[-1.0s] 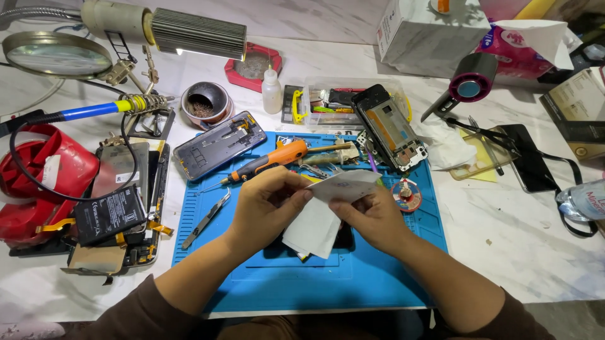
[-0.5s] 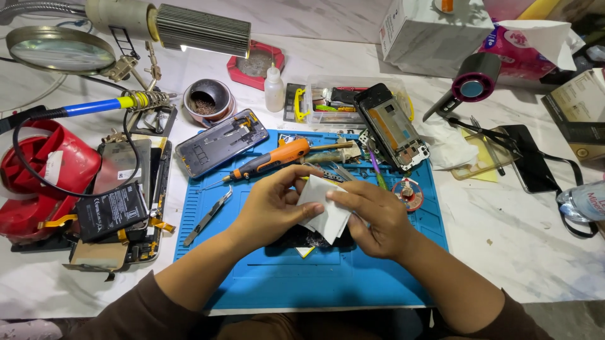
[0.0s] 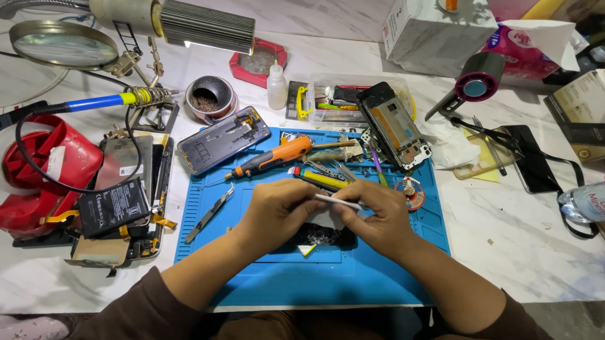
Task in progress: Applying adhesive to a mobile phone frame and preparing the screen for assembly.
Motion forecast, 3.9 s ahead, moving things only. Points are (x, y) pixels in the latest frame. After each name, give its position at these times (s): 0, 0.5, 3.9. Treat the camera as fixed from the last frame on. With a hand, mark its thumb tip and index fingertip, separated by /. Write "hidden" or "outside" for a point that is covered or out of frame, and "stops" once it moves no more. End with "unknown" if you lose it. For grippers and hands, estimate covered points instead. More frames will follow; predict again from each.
white paper sheets: (333, 205) (323, 195) hidden
left hand: (326, 200)/(326, 197) (306, 179)/(307, 185) unknown
right hand: (334, 204)/(334, 202) (355, 190)/(356, 172) (345, 186)/(336, 183)

